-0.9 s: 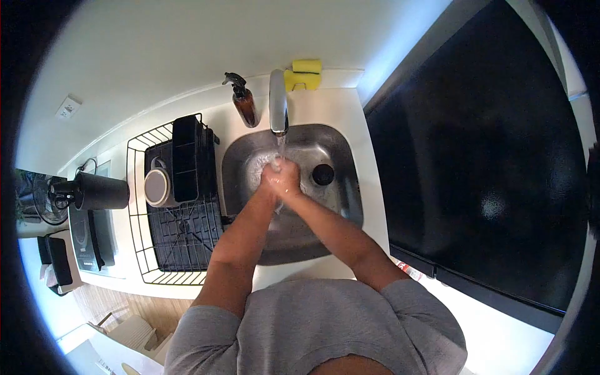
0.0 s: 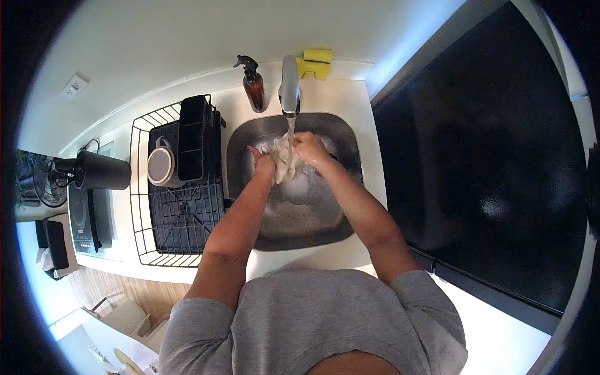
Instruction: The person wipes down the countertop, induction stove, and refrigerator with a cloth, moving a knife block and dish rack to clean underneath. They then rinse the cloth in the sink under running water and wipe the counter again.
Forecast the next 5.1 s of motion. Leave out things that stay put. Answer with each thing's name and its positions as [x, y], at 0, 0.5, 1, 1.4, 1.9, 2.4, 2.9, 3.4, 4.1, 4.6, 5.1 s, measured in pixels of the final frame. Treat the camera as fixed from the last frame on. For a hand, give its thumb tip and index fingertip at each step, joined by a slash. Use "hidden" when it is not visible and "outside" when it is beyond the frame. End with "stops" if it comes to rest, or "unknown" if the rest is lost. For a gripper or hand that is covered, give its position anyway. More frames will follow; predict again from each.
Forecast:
white cleaning cloth: [285, 157] [291, 142] [291, 151] [284, 161] [299, 184] [296, 194] [304, 191] [317, 203] [328, 115] [349, 97] [377, 221]
left hand: [270, 149]/[255, 147] [297, 158]/[276, 130] [292, 159]/[277, 130] [269, 146]/[280, 144] [301, 159]/[305, 147] [304, 161]/[310, 145] [302, 176]/[305, 164] [304, 176]/[301, 161] [324, 179]/[312, 157] [310, 189]/[307, 169] [273, 126]/[283, 104]
right hand: [289, 137]/[294, 141] [289, 137]/[293, 146] [304, 138]/[304, 145] [300, 143]/[294, 146] [301, 165]/[284, 171] [287, 195]/[288, 193] [289, 204]/[294, 200] [329, 211]/[331, 202] [325, 118]/[341, 95] [334, 100]/[340, 85] [370, 211]/[383, 193]

